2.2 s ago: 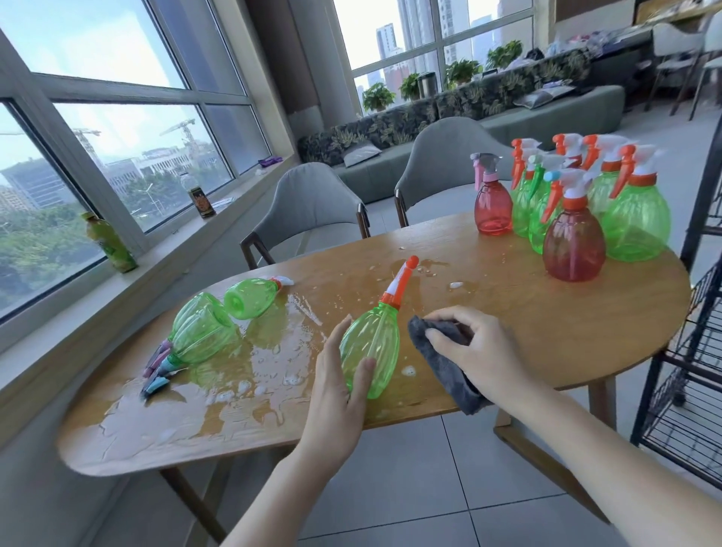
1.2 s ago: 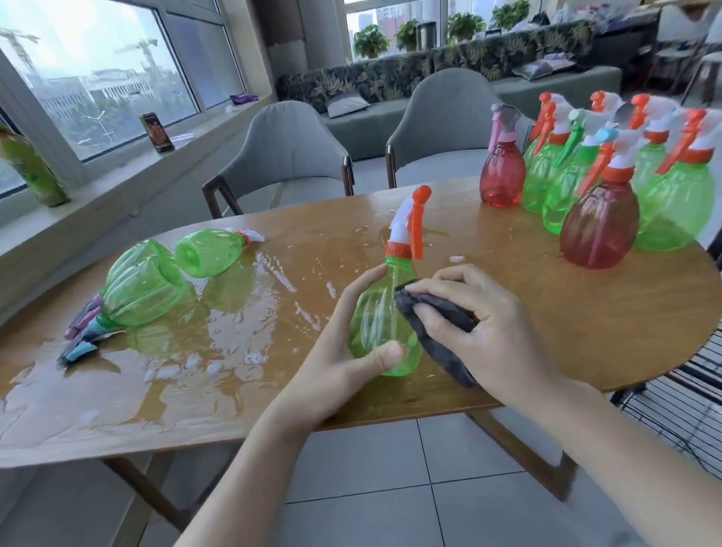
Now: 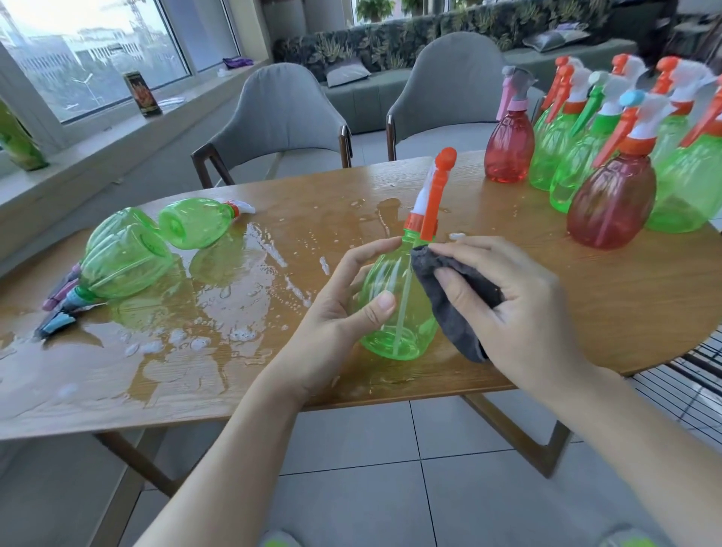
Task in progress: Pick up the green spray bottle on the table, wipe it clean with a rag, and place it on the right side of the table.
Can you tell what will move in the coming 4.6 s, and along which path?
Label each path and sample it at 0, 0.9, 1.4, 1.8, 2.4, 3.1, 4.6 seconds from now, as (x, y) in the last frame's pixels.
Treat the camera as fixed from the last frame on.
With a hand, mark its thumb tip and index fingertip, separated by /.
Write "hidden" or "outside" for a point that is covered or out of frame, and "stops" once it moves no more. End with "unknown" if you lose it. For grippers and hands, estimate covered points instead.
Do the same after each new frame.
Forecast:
green spray bottle with orange trigger: (400, 284) (400, 285) (393, 282) (389, 269) (391, 282) (390, 274) (375, 268)
dark gray rag: (451, 300) (445, 289) (433, 304) (398, 330) (431, 307) (403, 310) (396, 336)
left hand: (399, 291)/(396, 245) (398, 289)/(389, 245) (383, 280)/(394, 248) (380, 269)/(382, 240) (378, 280)/(397, 250) (372, 275)/(387, 246) (365, 272)/(360, 239)
right hand: (447, 271)/(437, 248) (446, 259)/(437, 236) (429, 279)/(419, 258) (409, 326)/(395, 309) (429, 281)/(419, 260) (414, 299)/(400, 280) (408, 327)/(394, 310)

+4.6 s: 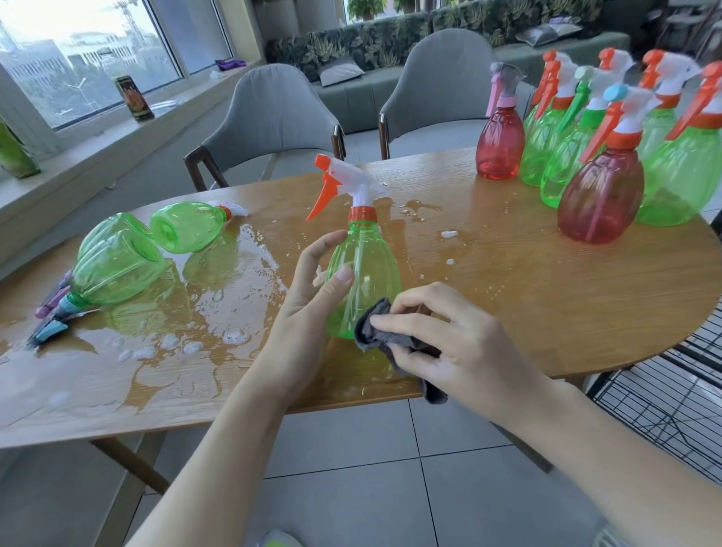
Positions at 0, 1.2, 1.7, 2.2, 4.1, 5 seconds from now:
green spray bottle with orange trigger: (364, 268) (359, 265) (362, 271) (365, 278) (371, 287) (369, 270)
dark gray rag: (386, 336) (384, 323) (399, 317) (414, 312) (415, 302) (391, 320)
left hand: (353, 272)/(349, 240) (350, 258)/(358, 234) unknown
right hand: (397, 327)/(383, 310) (389, 315)/(376, 297) unknown

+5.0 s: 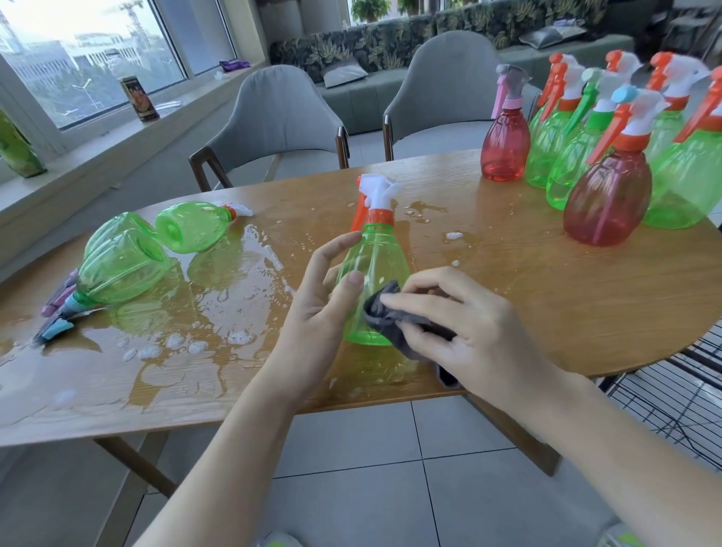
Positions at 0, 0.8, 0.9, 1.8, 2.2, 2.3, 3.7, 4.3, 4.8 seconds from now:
green spray bottle with orange trigger: (376, 271) (377, 284) (372, 272) (379, 286) (372, 284) (374, 285) (387, 286) (411, 285) (428, 291)
dark gray rag: (397, 321) (420, 299) (407, 314) (422, 291) (418, 306) (420, 300) (432, 313) (440, 350) (474, 337)
left hand: (360, 272)/(365, 238) (367, 281)/(378, 248) (363, 273)/(371, 241) (365, 280)/(370, 249) (382, 289)/(371, 244) (381, 288)/(373, 244) (387, 280)/(395, 241) (397, 274)/(402, 242) (411, 294)/(417, 261)
right hand: (410, 308)/(393, 291) (416, 273)/(405, 253) (407, 294)/(394, 274) (419, 258)/(411, 235) (414, 275)/(407, 252) (416, 268)/(408, 244) (431, 279)/(422, 254) (452, 345)/(436, 319) (477, 313)/(465, 288)

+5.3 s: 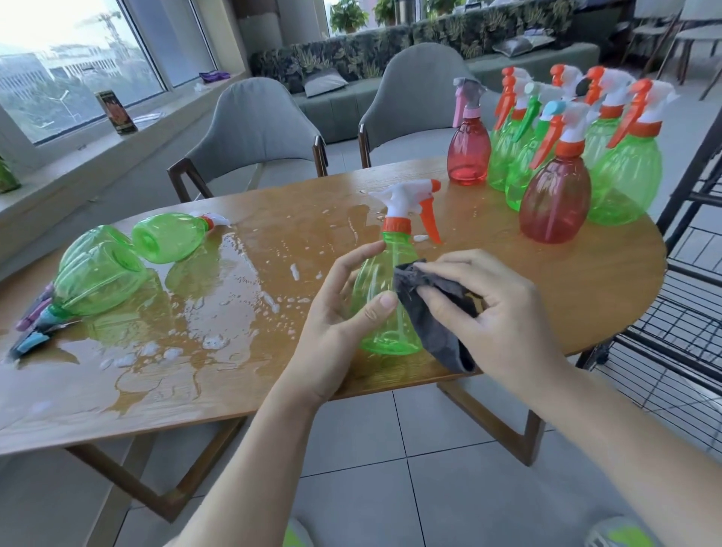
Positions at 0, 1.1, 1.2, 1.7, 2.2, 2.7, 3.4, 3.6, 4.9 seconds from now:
green spray bottle with orange trigger: (389, 282) (386, 291) (387, 292) (386, 288) (375, 279) (385, 289) (374, 286) (376, 279) (359, 254)
dark gray rag: (434, 318) (429, 307) (434, 294) (425, 309) (403, 350) (425, 296) (420, 320) (423, 338) (424, 314)
left hand: (397, 289)/(381, 249) (378, 300)/(383, 257) (376, 299)/(383, 255) (359, 286)/(376, 257) (367, 282)/(362, 249) (381, 296)/(382, 256) (359, 286)/(377, 254) (376, 277)/(374, 245) (361, 250)/(352, 209)
right hand: (430, 287)/(420, 266) (427, 273)/(420, 253) (432, 262)/(425, 241) (424, 279)/(414, 254) (415, 338)/(400, 316) (430, 265)/(424, 241) (418, 291)/(414, 263) (409, 313)/(413, 282) (414, 289)/(410, 267)

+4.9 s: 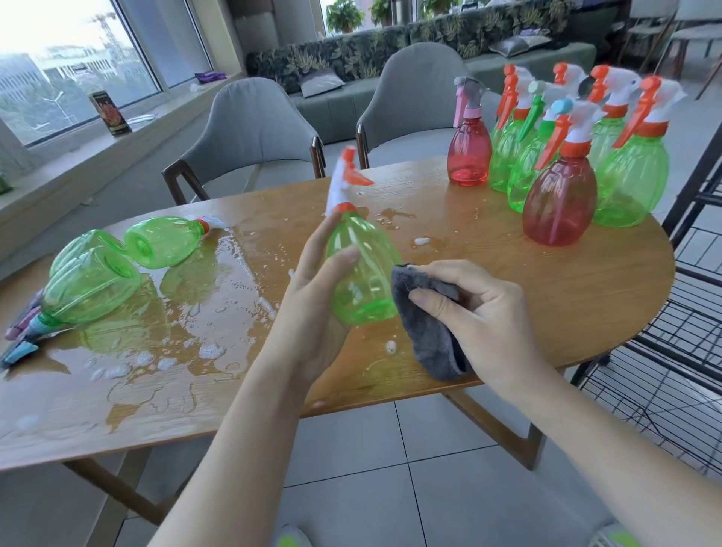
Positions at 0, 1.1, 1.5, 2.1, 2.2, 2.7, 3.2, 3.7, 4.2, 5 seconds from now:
green spray bottle with orange trigger: (360, 259) (343, 258) (350, 261) (363, 265) (368, 270) (427, 270) (449, 272) (438, 270) (420, 264) (415, 269)
dark gray rag: (429, 323) (410, 312) (433, 291) (467, 260) (479, 252) (487, 223) (482, 212) (498, 228) (477, 259) (485, 251)
left hand: (363, 255)/(352, 213) (326, 237)/(326, 237) unknown
right hand: (418, 297)/(413, 273) (413, 283)/(407, 265) unknown

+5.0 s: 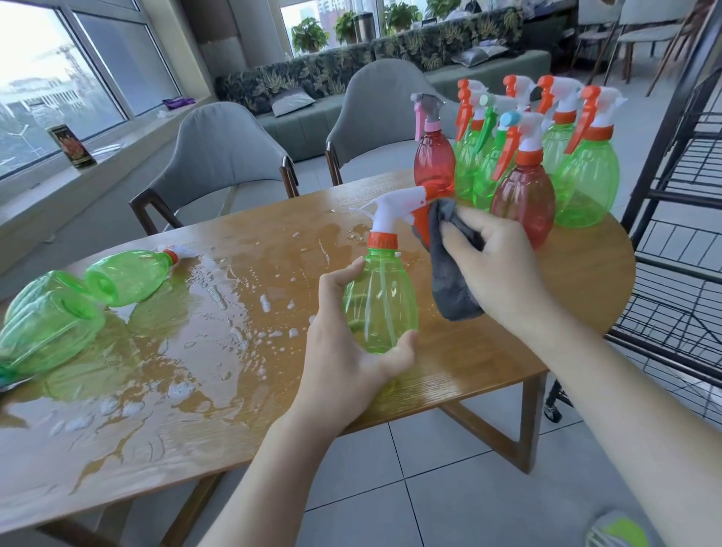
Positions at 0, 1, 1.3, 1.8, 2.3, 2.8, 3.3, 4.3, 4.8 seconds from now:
green spray bottle with orange trigger: (381, 289) (378, 291) (393, 300) (402, 302) (387, 287) (408, 305) (408, 298) (390, 287) (385, 290)
dark gray rag: (450, 264) (491, 253) (477, 245) (456, 239) (440, 297) (453, 302) (452, 288) (437, 279) (433, 279)
left hand: (407, 345)/(368, 279) (399, 347)/(373, 269) (402, 363)/(398, 274) (410, 359)/(407, 273) (407, 338)/(362, 252) (422, 343)/(412, 266) (441, 340)/(400, 258) (420, 325)/(375, 252) (415, 326)/(372, 251)
right hand: (445, 227)/(431, 235) (484, 217)/(480, 196) (465, 211)/(472, 238) (447, 202)/(431, 218) (426, 240)/(427, 267) (409, 242)/(417, 257) (411, 241)/(408, 243) (409, 218)/(412, 259) (420, 239)/(430, 214)

